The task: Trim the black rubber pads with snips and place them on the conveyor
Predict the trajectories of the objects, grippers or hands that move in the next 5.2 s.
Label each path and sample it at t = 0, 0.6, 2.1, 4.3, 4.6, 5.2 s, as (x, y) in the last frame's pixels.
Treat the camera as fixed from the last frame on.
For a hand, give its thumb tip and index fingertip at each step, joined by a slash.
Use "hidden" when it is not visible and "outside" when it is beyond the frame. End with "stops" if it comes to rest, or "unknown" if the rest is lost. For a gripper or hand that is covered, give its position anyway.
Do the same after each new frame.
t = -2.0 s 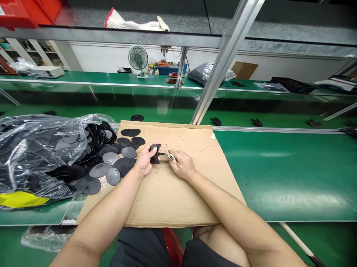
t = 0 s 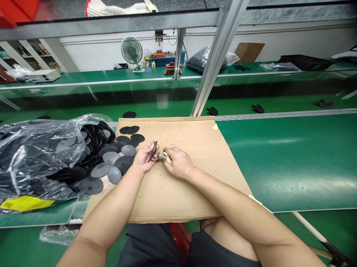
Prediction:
metal snips: (165, 156) (164, 158) (165, 156) (125, 146) (145, 127) (178, 144)
bunch of black rubber pads: (153, 151) (155, 153) (152, 150) hidden (155, 148) (162, 149)
black oval rubber pad: (128, 151) (128, 151) (128, 151) (125, 151) (138, 131) (162, 146)
right hand: (166, 159)/(164, 153) (169, 161)/(167, 159) (167, 159)/(167, 156) (128, 152)/(128, 148) (140, 130)/(142, 131) (169, 145)/(172, 146)

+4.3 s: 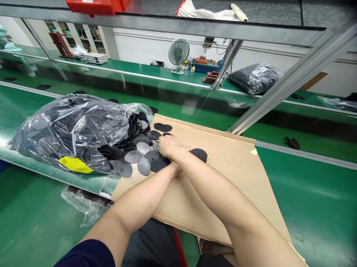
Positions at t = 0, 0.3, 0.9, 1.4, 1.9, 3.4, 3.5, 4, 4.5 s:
metal snips: (158, 142) (190, 131) (216, 158) (216, 163) (213, 162) (214, 163) (217, 160) (222, 156) (222, 158)
bunch of black rubber pads: hidden (190, 153) (213, 161) (226, 164) (219, 158) (224, 163) (220, 161) (208, 133) hidden
black oval rubber pad: (157, 146) (182, 133) (199, 155) (201, 158) (198, 153) (198, 156) (198, 157) (194, 132) hidden
right hand: (160, 148)/(160, 144) (185, 133)/(185, 133) (206, 156)/(207, 157) (205, 161)/(203, 158) (203, 159)/(200, 155) (204, 161)/(199, 157) (209, 156)/(206, 155) (218, 156)/(218, 155) (218, 158)/(219, 157)

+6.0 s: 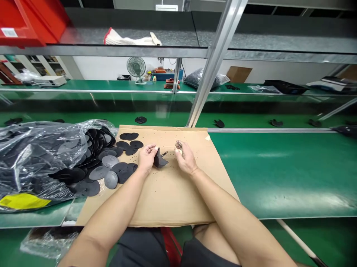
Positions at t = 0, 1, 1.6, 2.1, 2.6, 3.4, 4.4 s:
metal snips: (179, 147) (172, 153) (170, 154) (169, 154) (173, 153) (162, 160) (159, 161)
bunch of black rubber pads: (159, 158) (155, 150) (156, 151) (156, 151) (156, 148) (154, 155) (154, 156)
right hand: (177, 150)/(175, 143) (170, 154)/(169, 150) (171, 156)/(167, 153) (172, 157)/(168, 154) (172, 155)/(169, 153) (162, 162)/(162, 161) (164, 165)/(162, 164)

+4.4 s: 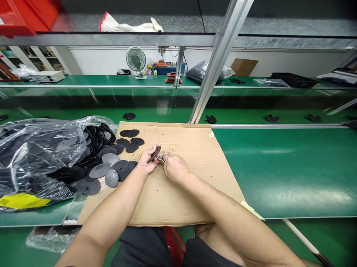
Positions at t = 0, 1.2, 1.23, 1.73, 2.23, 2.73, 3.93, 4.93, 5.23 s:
metal snips: (161, 159) (118, 166) (117, 167) (138, 161) (158, 155) (177, 149) (177, 153) (172, 156) (175, 153)
bunch of black rubber pads: (155, 154) hidden hidden hidden (166, 149) (164, 151) stops
black oval rubber pad: (122, 174) (119, 175) (119, 176) (143, 160) (164, 146) stops
right hand: (166, 163)/(163, 162) (127, 174)/(125, 172) (127, 175)/(124, 171) unknown

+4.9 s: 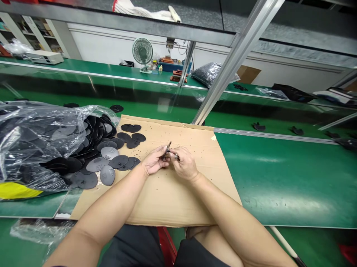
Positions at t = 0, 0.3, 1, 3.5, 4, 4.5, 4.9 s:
metal snips: (176, 156) (178, 153) (184, 151) (182, 150) (176, 156) (180, 153) (173, 154)
bunch of black rubber pads: (167, 151) (167, 149) (163, 144) (142, 113) stops
bunch of black rubber pads: hidden hidden hidden (161, 155) (165, 163) (163, 153) (156, 149)
left hand: (167, 146)/(170, 148) (168, 147)/(168, 146) (165, 144)/(162, 142) (165, 151)/(163, 145) (168, 156)/(166, 147) (167, 148)/(164, 146) (161, 144)/(157, 142)
right hand: (171, 154)/(167, 152) (173, 151)/(172, 150) (176, 148)/(179, 148) (173, 151)/(180, 152) (167, 157)/(170, 158) (168, 155)/(178, 145) (171, 157)/(171, 148)

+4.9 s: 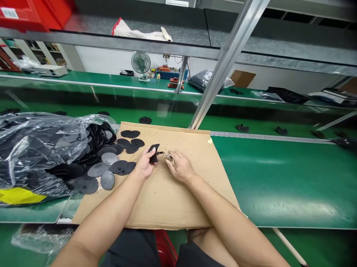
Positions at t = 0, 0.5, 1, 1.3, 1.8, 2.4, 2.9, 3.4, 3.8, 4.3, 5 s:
metal snips: (170, 158) (168, 157) (169, 157) (172, 157) (166, 160) (162, 161) (161, 162) (154, 169) (136, 178) (150, 178) (148, 182)
bunch of black rubber pads: (154, 154) (155, 154) (155, 153) (157, 150) (154, 154) (156, 157) (155, 158) (129, 144) (130, 143) (144, 140) (142, 140)
black oval rubber pad: (119, 167) (119, 167) (119, 167) (119, 167) (119, 167) (119, 167) (119, 167) (127, 172) (133, 177) (139, 175) (144, 182)
left hand: (158, 148)/(154, 147) (158, 150)/(156, 149) (157, 150)/(155, 150) (158, 150)/(154, 147) (156, 149)/(157, 148) (159, 150)/(159, 149) (157, 151)/(157, 151) (128, 138)/(131, 136) (125, 138)/(128, 133) (142, 140)/(140, 141) (144, 143)/(141, 141)
right hand: (168, 161)/(168, 152) (168, 159)/(168, 155) (169, 159)/(168, 156) (170, 159)/(168, 155) (166, 163)/(163, 158) (166, 165)/(163, 161) (168, 166)/(164, 165) (155, 169)/(153, 168) (136, 177)/(132, 175) (151, 178)/(145, 175) (150, 179)/(145, 179)

